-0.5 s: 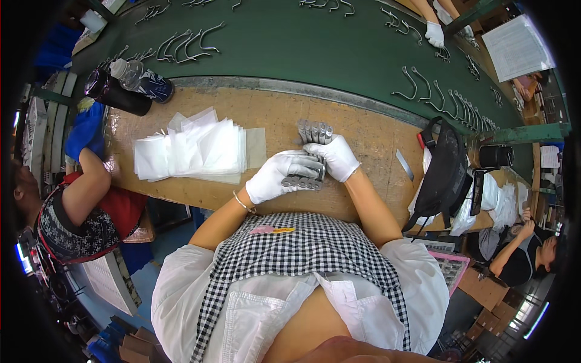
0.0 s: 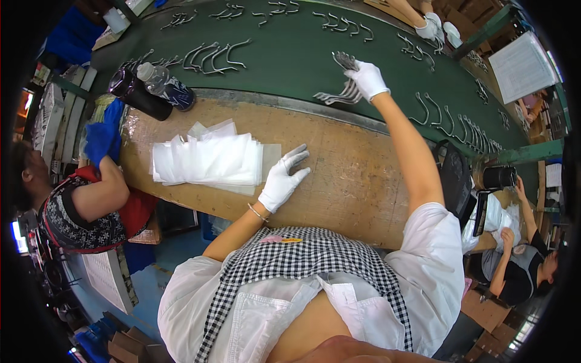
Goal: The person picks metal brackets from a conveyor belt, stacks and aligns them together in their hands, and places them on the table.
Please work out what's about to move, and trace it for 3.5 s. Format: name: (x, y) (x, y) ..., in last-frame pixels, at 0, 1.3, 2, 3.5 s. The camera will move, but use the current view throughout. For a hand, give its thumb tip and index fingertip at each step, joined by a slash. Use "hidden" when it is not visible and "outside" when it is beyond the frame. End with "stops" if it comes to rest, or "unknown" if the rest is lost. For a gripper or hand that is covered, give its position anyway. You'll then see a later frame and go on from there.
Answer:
bunch of curved metal brackets: (216, 58) (230, 63) (290, 60) (302, 128)
left hand: (308, 172)/(307, 154) (211, 67)/(200, 55) (264, 66)/(260, 55) (279, 120)/(298, 116)
right hand: (347, 72)/(346, 65) (395, 137)/(397, 128) (322, 95)/(332, 73) (315, 147)/(314, 138)

